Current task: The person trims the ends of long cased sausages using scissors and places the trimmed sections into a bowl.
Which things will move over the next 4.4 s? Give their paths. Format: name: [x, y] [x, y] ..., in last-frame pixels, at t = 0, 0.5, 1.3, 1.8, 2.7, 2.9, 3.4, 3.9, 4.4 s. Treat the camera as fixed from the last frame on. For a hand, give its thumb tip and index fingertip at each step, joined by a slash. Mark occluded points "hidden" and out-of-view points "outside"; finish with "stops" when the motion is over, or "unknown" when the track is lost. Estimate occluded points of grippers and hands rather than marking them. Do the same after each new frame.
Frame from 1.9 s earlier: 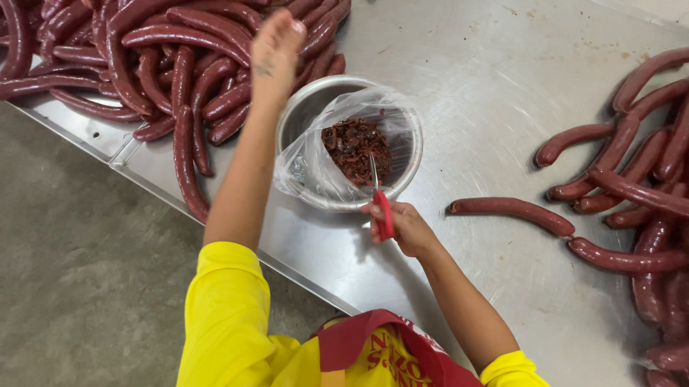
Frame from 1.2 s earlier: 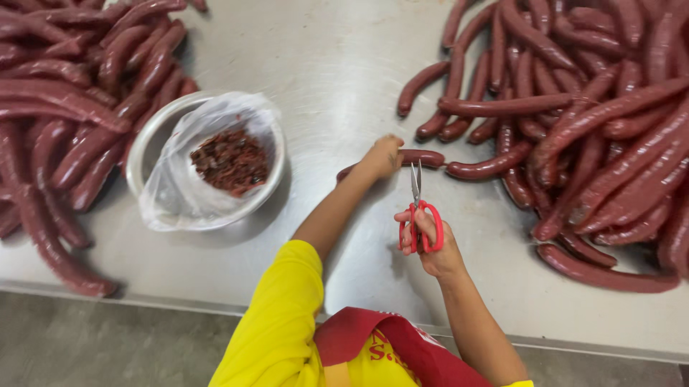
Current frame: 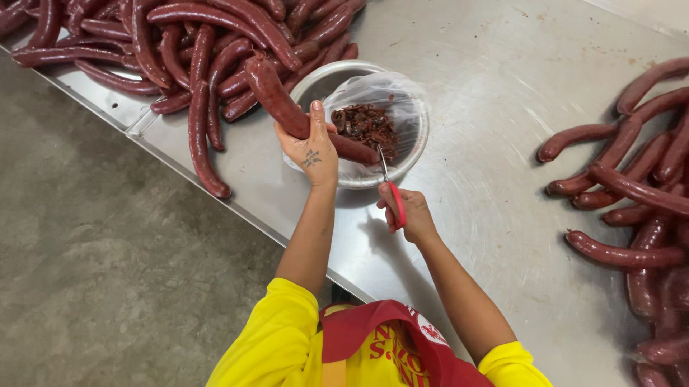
red-handled scissors: [390, 189] [395, 187] [382, 198] [389, 193] [390, 187] [409, 188] [508, 237] [565, 308] [537, 295]
long dark red sausage: [301, 125] [340, 198] [332, 215] [330, 206] [320, 147] [291, 23] hidden hidden hidden
long dark red sausage: [649, 196] [649, 196] [649, 196] [649, 196] [649, 196] [649, 196] [649, 196] [625, 191] [505, 203]
left hand: [316, 106]/[296, 108] [359, 184]/[352, 168] [359, 210]/[358, 189] [354, 200]/[352, 183] [331, 140]/[318, 123] outside [493, 66]/[492, 51] [619, 207]/[659, 180] [513, 218]/[518, 197]
right hand: [383, 183]/[382, 208] [387, 186]/[382, 202] [366, 207]/[382, 216] [371, 202]/[381, 208] [389, 194]/[377, 201] [430, 180]/[393, 206] [523, 242]/[481, 246] [566, 315]/[535, 297] [539, 299]/[512, 293]

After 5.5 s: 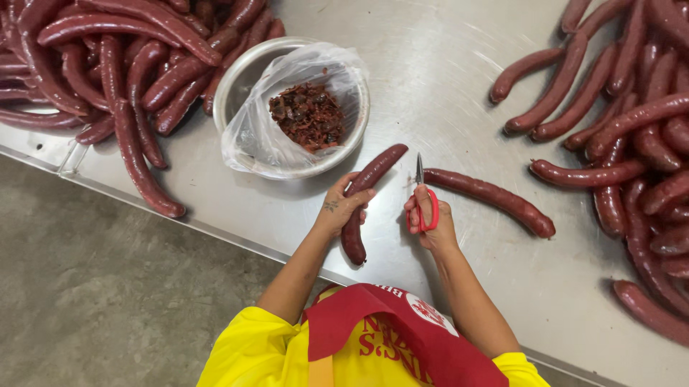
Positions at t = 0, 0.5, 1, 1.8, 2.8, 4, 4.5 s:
red-handled scissors: [422, 191] [355, 195] [337, 183] [376, 168] [465, 199] [344, 161] [343, 169]
long dark red sausage: [357, 196] [229, 130] [220, 131] hidden hidden hidden hidden
long dark red sausage: [493, 195] [493, 195] [493, 195] [493, 195] [422, 101] [270, 179] [273, 192]
left hand: [376, 195]/[370, 178] [229, 128]/[225, 110] [216, 135]/[222, 118] outside/[205, 2] [427, 122]/[416, 98] [286, 172]/[283, 156] [297, 200]/[285, 169]
right hand: [422, 185]/[410, 207] [345, 209]/[353, 204] [322, 198]/[341, 201] [368, 168]/[366, 186] [458, 202]/[439, 206] [342, 157]/[337, 181] [331, 178]/[340, 187]

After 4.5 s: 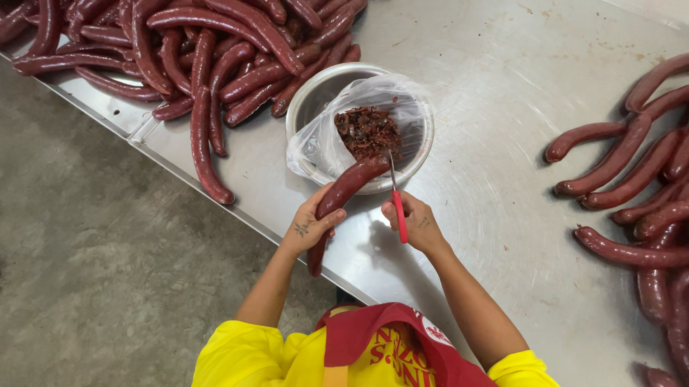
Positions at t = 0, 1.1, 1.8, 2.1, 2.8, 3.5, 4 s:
red-handled scissors: [396, 196] [386, 198] [388, 201] [392, 195] [392, 188] [406, 192] [414, 180]
long dark red sausage: [333, 202] [327, 206] [320, 203] [313, 197] [313, 187] [313, 165] [321, 157]
left hand: [346, 215]/[340, 182] [341, 203]/[338, 173] [345, 208]/[343, 172] [337, 202]/[334, 167] [339, 197]/[333, 163] [323, 180]/[343, 160] [335, 171]/[350, 148]
right hand: [384, 202]/[387, 212] [368, 211]/[387, 205] [377, 204]/[381, 220] [378, 200]/[386, 214] [374, 200]/[397, 200] [394, 206]/[399, 206] [398, 197]/[412, 197]

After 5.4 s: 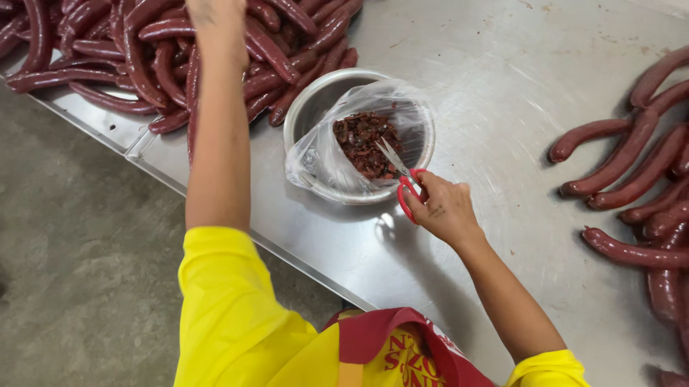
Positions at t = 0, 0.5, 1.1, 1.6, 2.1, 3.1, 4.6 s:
red-handled scissors: [405, 175] [408, 183] [481, 228] [557, 281] [582, 341] [484, 247] [419, 227]
long dark red sausage: [621, 159] [621, 159] [621, 159] [621, 159] [597, 160] [419, 224] [299, 127]
long dark red sausage: [670, 95] [670, 95] [670, 95] [670, 95] [670, 95] [538, 138] [517, 150]
left hand: outside/[256, 10] [393, 171]/[407, 158] [322, 109]/[318, 98] [473, 99]/[479, 79] [585, 180]/[583, 162] [424, 235]/[418, 227] [351, 130]/[339, 130]
right hand: [403, 193]/[415, 180] [405, 201]/[426, 186] [466, 243]/[490, 236] [538, 289]/[554, 294] [570, 335]/[567, 335] [489, 244]/[474, 257] [408, 236]/[414, 236]

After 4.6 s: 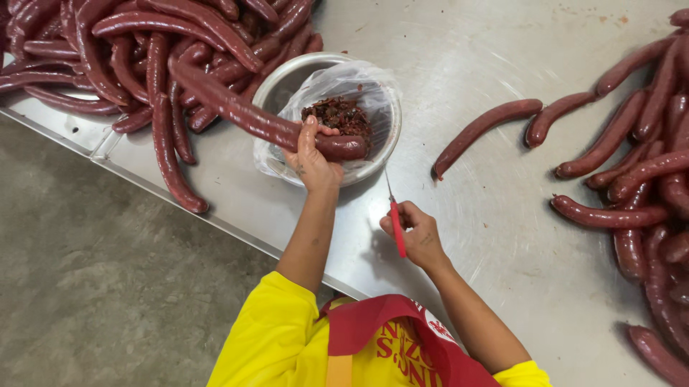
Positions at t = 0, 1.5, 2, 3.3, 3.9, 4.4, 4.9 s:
red-handled scissors: [394, 210] [402, 193] [502, 229] [381, 180] [351, 177] [350, 164] [349, 160]
long dark red sausage: [479, 125] [479, 125] [481, 120] [245, 126] [199, 124] [192, 125] [185, 125]
left hand: [315, 120]/[304, 122] outside [475, 132]/[467, 118] [293, 105]/[237, 107] [246, 109]/[202, 113] [245, 103]/[204, 103] [235, 98]/[200, 100]
right hand: [384, 219]/[390, 219] [403, 197]/[388, 209] [503, 234]/[475, 235] [379, 181]/[370, 200] [349, 176]/[351, 200] [348, 160]/[350, 187] [342, 159]/[351, 184]

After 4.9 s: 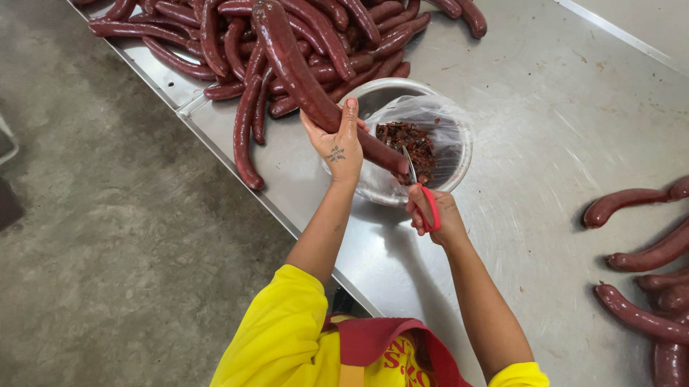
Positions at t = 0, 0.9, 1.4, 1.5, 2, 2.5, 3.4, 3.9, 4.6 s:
red-handled scissors: [418, 188] [425, 174] [430, 169] [437, 171] [426, 163] [427, 168] [423, 194] [416, 199] [419, 204]
long dark red sausage: [323, 111] [343, 206] [340, 211] [343, 210] [342, 214] [353, 215] [353, 207] [344, 210] [352, 219]
left hand: [350, 101]/[316, 92] [360, 220]/[354, 188] [357, 226]/[353, 193] [358, 227]/[354, 196] [359, 228]/[355, 206] [368, 230]/[368, 204] [352, 230]/[365, 201] [346, 231]/[359, 196] [349, 241]/[367, 205]
right hand: [413, 185]/[411, 210] [425, 176]/[408, 186] [423, 175]/[423, 184] [425, 176]/[420, 180] [432, 171]/[422, 174] [426, 175]/[418, 176] [409, 200]/[416, 215] [399, 211]/[412, 208] [400, 213]/[415, 210]

